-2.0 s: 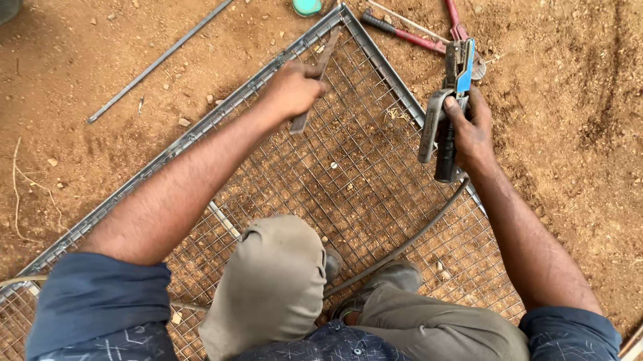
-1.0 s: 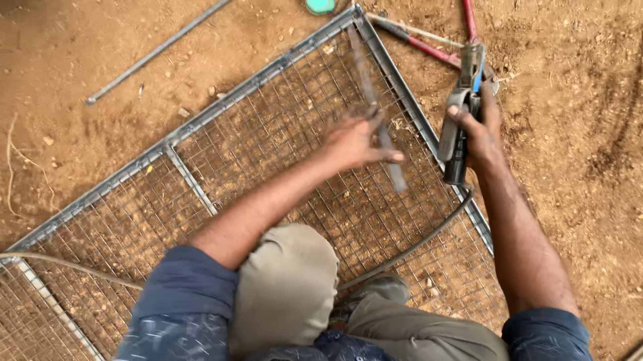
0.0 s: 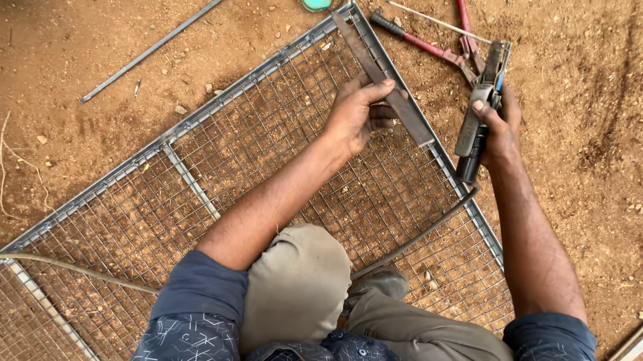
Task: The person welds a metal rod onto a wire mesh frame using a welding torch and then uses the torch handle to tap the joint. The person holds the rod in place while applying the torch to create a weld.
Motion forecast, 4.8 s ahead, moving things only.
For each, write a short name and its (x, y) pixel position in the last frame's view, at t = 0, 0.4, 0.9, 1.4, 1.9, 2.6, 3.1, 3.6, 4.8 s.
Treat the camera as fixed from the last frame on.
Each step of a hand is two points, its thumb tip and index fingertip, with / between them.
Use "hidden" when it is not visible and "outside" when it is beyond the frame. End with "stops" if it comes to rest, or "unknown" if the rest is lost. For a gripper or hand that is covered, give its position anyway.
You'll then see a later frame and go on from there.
short flat metal bar: (382, 80) (371, 91) (362, 90) (359, 93) (379, 102) (381, 109) (384, 110) (383, 109) (382, 104)
blue and black welding electrode holder: (482, 112) (477, 114) (475, 113) (471, 114) (462, 108) (437, 103) (465, 64) (461, 70) (462, 73)
left hand: (388, 86)/(390, 84) (376, 95)/(382, 95) (367, 95)/(372, 92) (365, 99)/(369, 99) (396, 115)/(381, 100) (396, 126)/(380, 114) (396, 120)/(383, 109) (395, 121)/(382, 109) (394, 120)/(378, 101)
right hand: (475, 108)/(489, 86) (473, 113)/(500, 82) (471, 111)/(497, 83) (465, 110)/(486, 82) (458, 104)/(477, 77) (429, 100)/(453, 78) (456, 57)/(470, 38) (456, 63)/(473, 40) (454, 67)/(466, 40)

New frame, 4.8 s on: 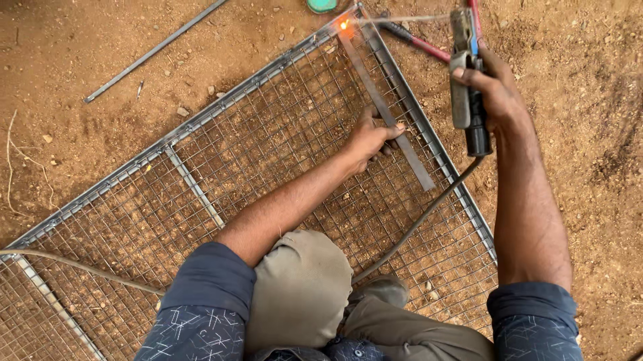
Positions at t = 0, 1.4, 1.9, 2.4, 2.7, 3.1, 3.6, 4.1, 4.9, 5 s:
short flat metal bar: (386, 111) (386, 110) (387, 107) (304, 113) (293, 125) (283, 85) (277, 92) (281, 117) (287, 97) (289, 98)
blue and black welding electrode holder: (470, 82) (477, 79) (499, 91) (543, 135) (532, 151) (504, 153) (524, 176) (562, 183) (457, 162) (435, 161)
left hand: (397, 129)/(382, 107) (396, 130)/(385, 112) (397, 121)/(386, 109) (300, 131)/(308, 114) (277, 153)/(282, 131) (259, 118)/(263, 95) (260, 109)/(262, 86) (264, 141)/(261, 128) (276, 108)/(280, 95) (278, 107)/(279, 97)
right hand: (461, 77)/(476, 48) (473, 74)/(496, 46) (495, 82)/(515, 56) (542, 128)/(562, 93) (534, 142)/(561, 104) (486, 151)/(536, 110) (511, 172)/(558, 130) (550, 182)/(598, 162) (433, 169)/(484, 138) (410, 165)/(451, 133)

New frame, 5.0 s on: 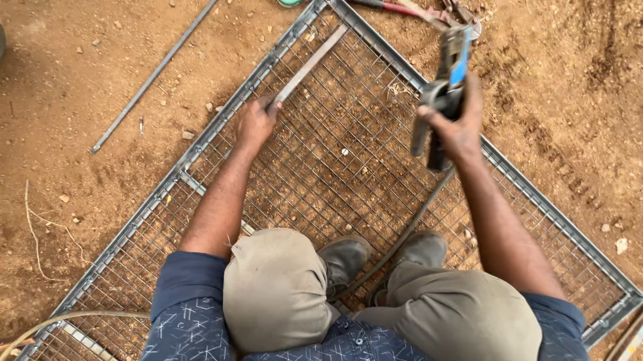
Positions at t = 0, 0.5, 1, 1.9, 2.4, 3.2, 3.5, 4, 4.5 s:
blue and black welding electrode holder: (446, 98) (403, 123) (399, 118) (394, 117) (394, 116) (423, 124) (430, 135) (441, 145) (434, 152)
left hand: (277, 103)/(275, 94) (278, 106)/(263, 87) (291, 110)/(254, 75) (291, 109)/(253, 75) (291, 107)/(253, 74) (289, 108)/(257, 78) (306, 118)/(292, 82) outside/(418, 360) outside
right hand: (423, 109)/(453, 69) (378, 131)/(415, 99) (378, 124)/(414, 94) (371, 121)/(404, 90) (370, 122)/(406, 91) (407, 126)/(441, 104) (413, 138)/(442, 113) (426, 149)/(453, 125) (418, 155)/(447, 129)

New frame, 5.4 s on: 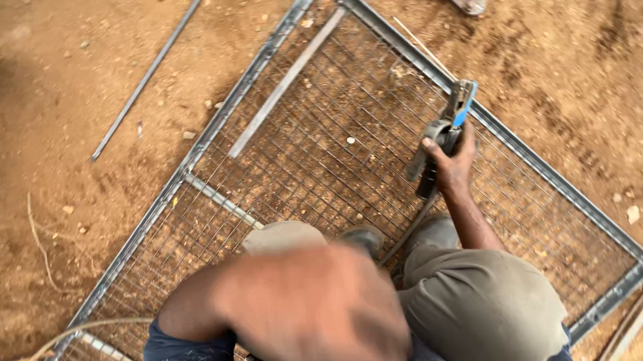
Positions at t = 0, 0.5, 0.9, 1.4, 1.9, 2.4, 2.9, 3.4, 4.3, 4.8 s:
short flat metal bar: (287, 82) (285, 82) (301, 113) (316, 106) (321, 104) stops
blue and black welding electrode holder: (443, 136) (459, 143) (454, 137) (442, 146) (431, 138) (428, 135) (426, 131) stops
left hand: (336, 350)/(377, 328) (276, 108)/(272, 95) (291, 130)/(290, 126) (298, 131)/(304, 113) (300, 127)/(297, 105) (303, 132)/(297, 108) (309, 133)/(295, 106) (312, 134)/(296, 106) stops
right hand: (426, 142)/(456, 114) (444, 144)/(475, 119) (441, 139)/(467, 115) (424, 151)/(459, 125) (411, 148)/(440, 118) (406, 143)/(437, 113) (405, 139)/(436, 108) (401, 141)/(435, 105) stops

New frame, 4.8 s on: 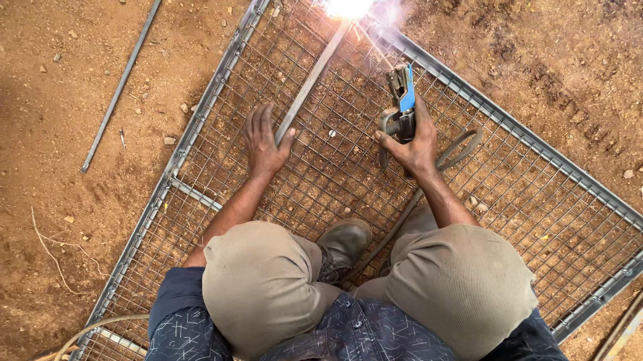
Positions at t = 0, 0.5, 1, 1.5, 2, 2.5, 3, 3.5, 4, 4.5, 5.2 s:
short flat metal bar: (300, 98) (301, 99) (300, 97) (300, 95) (300, 111) (336, 139) (340, 127) (336, 121) stops
blue and black welding electrode holder: (402, 119) (410, 123) (444, 154) (447, 218) (456, 196) (502, 195) (487, 185) (451, 168) (436, 163) (433, 160) (433, 159)
left hand: (292, 135)/(269, 104) (293, 132)/(275, 108) (289, 126)/(283, 108) (287, 125)/(279, 110) (281, 139)/(284, 117) (319, 160)/(325, 142) (330, 147)/(334, 126) (324, 143)/(311, 114) stops
right hand: (377, 135)/(409, 95) (386, 128)/(415, 92) (415, 168)/(463, 130) (415, 231)/(466, 202) (426, 206)/(467, 174) (485, 198)/(522, 177) (465, 190)/(505, 165) (429, 177)/(467, 149) (415, 171)/(450, 142) (410, 169)/(447, 140) (408, 167)/(451, 140)

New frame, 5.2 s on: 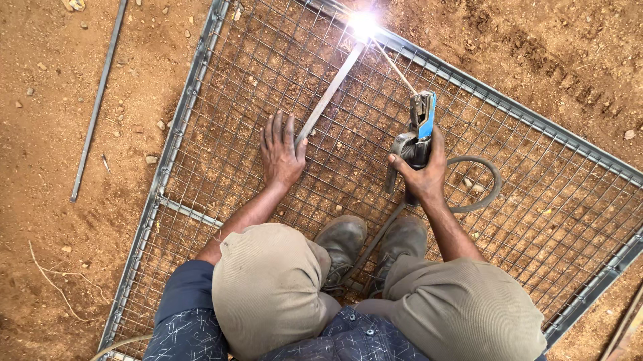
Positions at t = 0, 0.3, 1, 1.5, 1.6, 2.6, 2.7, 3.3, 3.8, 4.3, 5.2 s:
short flat metal bar: (313, 118) (335, 127) (303, 125) (315, 120) (314, 122) (313, 123) (313, 124) (312, 124) (311, 125) (300, 136) (349, 146)
blue and black welding electrode holder: (416, 146) (442, 162) (410, 148) (418, 151) (416, 150) (416, 150) (417, 151) (477, 149) (611, 181) (559, 193) (547, 191)
left hand: (303, 140)/(289, 115) (327, 145)/(316, 122) (297, 143)/(281, 121) (308, 141)/(289, 117) (307, 142)/(289, 117) (305, 141)/(290, 116) (306, 141)/(289, 116) (304, 141)/(289, 116) (303, 139)/(293, 118) (295, 149)/(291, 135) (343, 161)/(344, 140)
right hand: (392, 157)/(433, 124) (417, 170)/(450, 148) (385, 158)/(410, 135) (394, 159)/(424, 128) (392, 160)/(422, 128) (391, 162)/(430, 123) (392, 162)/(430, 122) (474, 154)/(486, 130) (596, 178)/(604, 167) (575, 205)/(555, 184) (576, 207)/(541, 182)

